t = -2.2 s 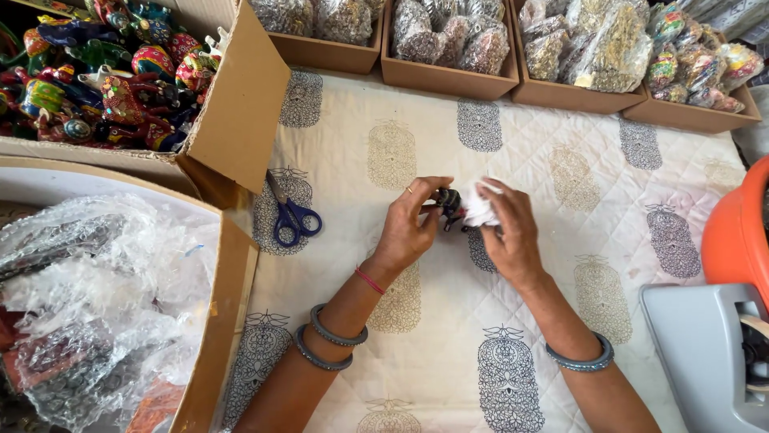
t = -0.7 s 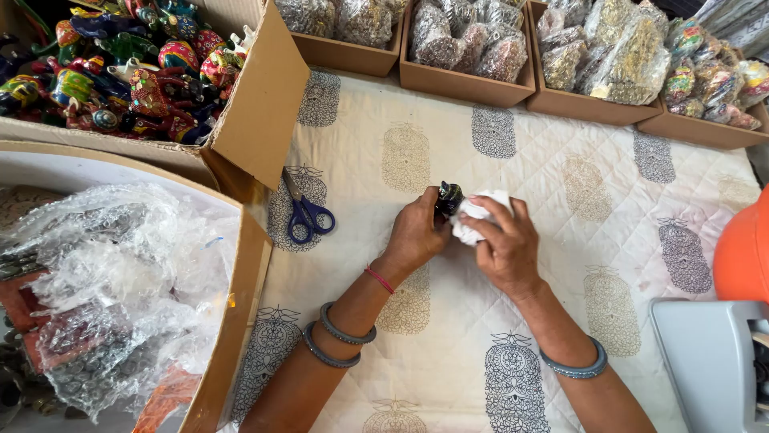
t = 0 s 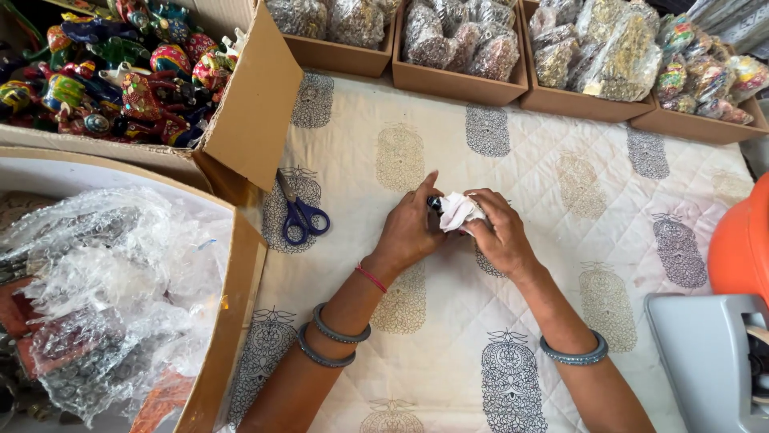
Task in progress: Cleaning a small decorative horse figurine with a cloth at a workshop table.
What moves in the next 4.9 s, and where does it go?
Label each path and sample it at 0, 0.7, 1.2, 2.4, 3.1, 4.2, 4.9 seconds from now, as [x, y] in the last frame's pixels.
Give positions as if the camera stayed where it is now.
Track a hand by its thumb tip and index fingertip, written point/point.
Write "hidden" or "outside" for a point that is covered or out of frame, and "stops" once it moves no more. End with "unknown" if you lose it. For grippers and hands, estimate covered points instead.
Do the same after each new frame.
dark painted horse figurine: [435, 206] [436, 211] [456, 205] [449, 201] [444, 204] [444, 202] [450, 198]
white cloth: [459, 212] [468, 211] [487, 212] [471, 217] [464, 212] [474, 207] [480, 208]
left hand: [448, 227]/[434, 176] [442, 223]/[437, 202] [437, 208]/[425, 184] [451, 227]/[437, 187] [449, 221]/[447, 189] [444, 217]/[438, 180] [446, 212]/[447, 184]
right hand: [468, 220]/[464, 199] [472, 229]/[459, 201] [488, 217]/[483, 208] [481, 229]/[470, 205] [474, 234]/[465, 195] [490, 220]/[476, 198] [481, 216]/[476, 200]

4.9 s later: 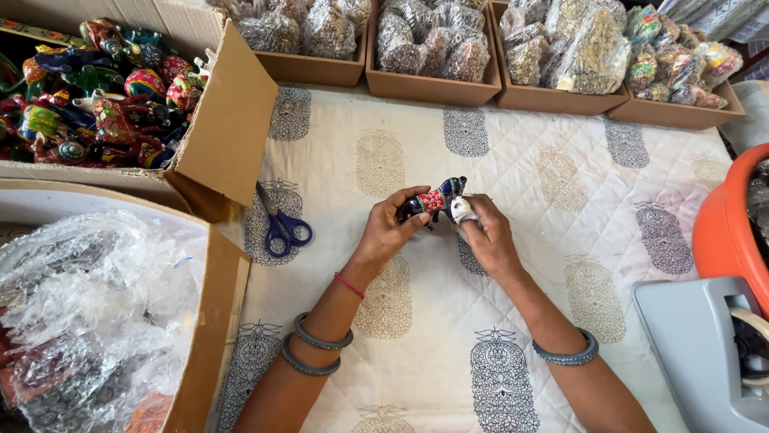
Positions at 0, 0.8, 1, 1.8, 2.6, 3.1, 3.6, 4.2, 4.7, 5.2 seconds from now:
dark painted horse figurine: [431, 202] [420, 209] [424, 203] [434, 210] [427, 201] [431, 202] [420, 195] [425, 208] [430, 201] [415, 217]
white cloth: [463, 210] [452, 205] [441, 214] [470, 203] [450, 212] [464, 198] [435, 225] [462, 219] [454, 227] [446, 216]
left hand: [428, 217]/[427, 189] [424, 224]/[415, 176] [420, 224]/[413, 175] [422, 225]/[431, 198] [418, 221]/[424, 192] [428, 216]/[426, 193] [417, 213]/[415, 187] [417, 212]/[418, 186] [423, 231]/[427, 193] [418, 232]/[430, 200]
right hand: [463, 218]/[458, 203] [462, 223]/[452, 194] [453, 236]/[429, 204] [479, 212]/[466, 191] [458, 230]/[432, 203] [469, 213]/[471, 177] [450, 239]/[430, 215] [462, 227]/[458, 206] [454, 239]/[444, 211] [454, 235]/[426, 203]

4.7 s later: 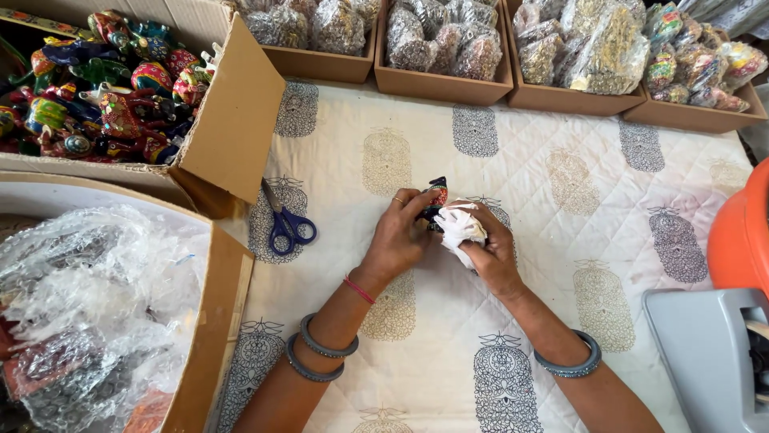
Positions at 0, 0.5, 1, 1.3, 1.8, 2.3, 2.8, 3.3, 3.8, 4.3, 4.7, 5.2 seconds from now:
dark painted horse figurine: [436, 201] [420, 217] [429, 210] [423, 210] [431, 206] [433, 207] [434, 209] [424, 206] [431, 204] [437, 197] [439, 204] [432, 213]
white cloth: [460, 229] [452, 217] [456, 208] [450, 213] [466, 213] [456, 216] [468, 207] [454, 211] [455, 208] [446, 220] [474, 205] [466, 205]
left hand: [428, 232]/[433, 193] [423, 232]/[436, 199] [434, 225]/[436, 214] [435, 229]/[434, 222] [433, 229]/[434, 218] [437, 231]/[440, 187] [432, 228]/[442, 196] [428, 224]/[433, 196] [429, 227]/[438, 202] [423, 197]/[436, 214] [420, 199]/[434, 199] [439, 215]/[441, 199]
right hand: [459, 241]/[451, 212] [460, 236]/[431, 203] [464, 225]/[462, 195] [463, 233]/[434, 210] [479, 227]/[457, 214] [455, 231]/[430, 216] [481, 225]/[463, 204] [468, 229]/[445, 197] [466, 223]/[455, 189] [439, 245]/[424, 231] [480, 220]/[469, 196] [473, 226]/[455, 195]

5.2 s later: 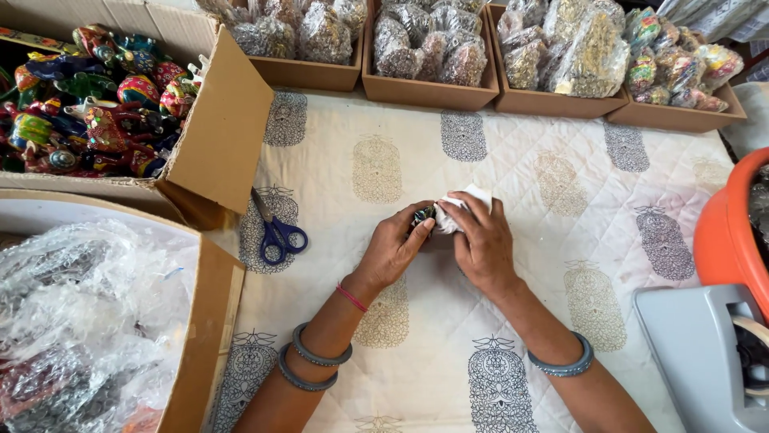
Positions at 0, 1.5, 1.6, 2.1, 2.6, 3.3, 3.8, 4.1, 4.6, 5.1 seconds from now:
dark painted horse figurine: [424, 218] [430, 204] [429, 212] [442, 215] [422, 215] [447, 214] [432, 212] [424, 206] [425, 205] [408, 223]
white cloth: [458, 209] [465, 213] [464, 200] [457, 198] [451, 213] [470, 205] [464, 208] [457, 205] [465, 221] [434, 234]
left hand: [430, 219]/[432, 204] [417, 210]/[415, 204] [424, 217]/[420, 203] [430, 228]/[431, 208] [417, 228]/[423, 209] [428, 222]/[426, 203] [423, 209]/[414, 210] [409, 199]/[407, 208] [409, 202]/[406, 206] [404, 199]/[391, 175]
right hand: [464, 229]/[446, 200] [470, 220]/[459, 215] [467, 216]/[461, 198] [468, 214]/[466, 190] [459, 229]/[439, 222] [479, 214]/[469, 196] [472, 220]/[472, 198] [464, 222]/[461, 190] [471, 223]/[462, 212] [449, 245]/[430, 225]

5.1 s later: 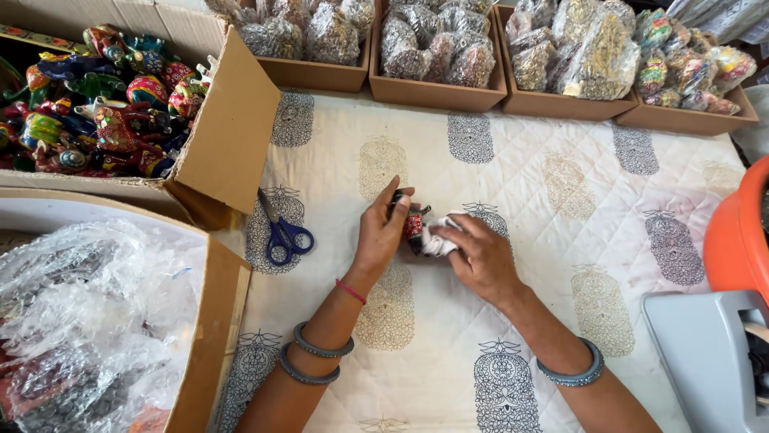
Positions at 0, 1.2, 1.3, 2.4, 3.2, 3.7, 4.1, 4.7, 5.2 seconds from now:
dark painted horse figurine: [413, 225] [422, 241] [419, 246] [425, 241] [418, 233] [425, 235] [420, 226] stops
white cloth: [439, 237] [457, 218] [455, 222] [462, 213] [445, 233] [454, 239] [456, 231] [446, 235] [450, 226]
left hand: [409, 201]/[397, 178] [411, 201]/[428, 181] [424, 214]/[429, 184] [424, 249]/[425, 181] [418, 241]/[421, 177] [429, 249]/[441, 187] [428, 235]/[433, 182] [417, 232]/[424, 191] [412, 203]/[418, 182]
right hand: [454, 248]/[435, 228] [461, 240]/[438, 220] [455, 244]/[436, 232] [469, 230]/[458, 202] [452, 243]/[442, 220] [460, 243]/[451, 229] [462, 242]/[453, 221] [450, 252]/[450, 228] [456, 250]/[440, 242]

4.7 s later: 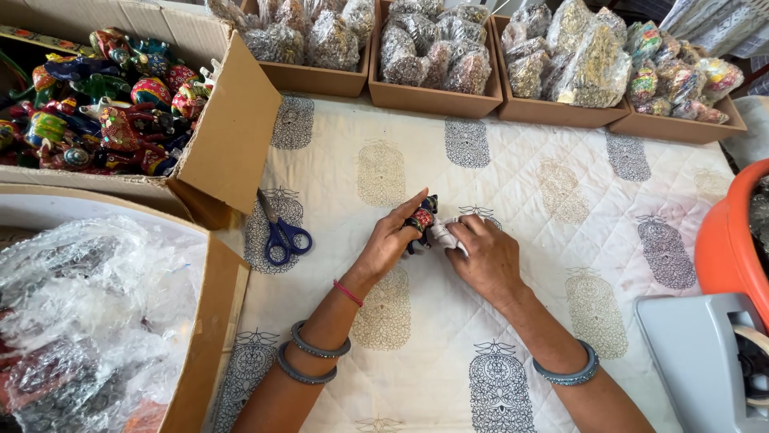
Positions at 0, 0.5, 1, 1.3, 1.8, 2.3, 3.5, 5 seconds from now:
dark painted horse figurine: [422, 221] [423, 220] [433, 205] [431, 207] [442, 226] [431, 221] [437, 223] [439, 230]
white cloth: [447, 235] [451, 226] [438, 232] [441, 233] [477, 228] [465, 215] [466, 219] [474, 222]
left hand: [418, 232]/[425, 191] [413, 202]/[420, 182] [421, 209]/[427, 183] [411, 208]/[421, 181] [447, 241]/[439, 218] [434, 235]/[429, 207] [432, 239]/[435, 196] [430, 244]/[430, 218]
right hand: [450, 252]/[451, 228] [457, 250]/[441, 242] [436, 262]/[435, 221] [432, 265]/[435, 214] [468, 228]/[463, 217] [462, 222]/[462, 205] [468, 238]/[455, 222] [481, 232]/[473, 219]

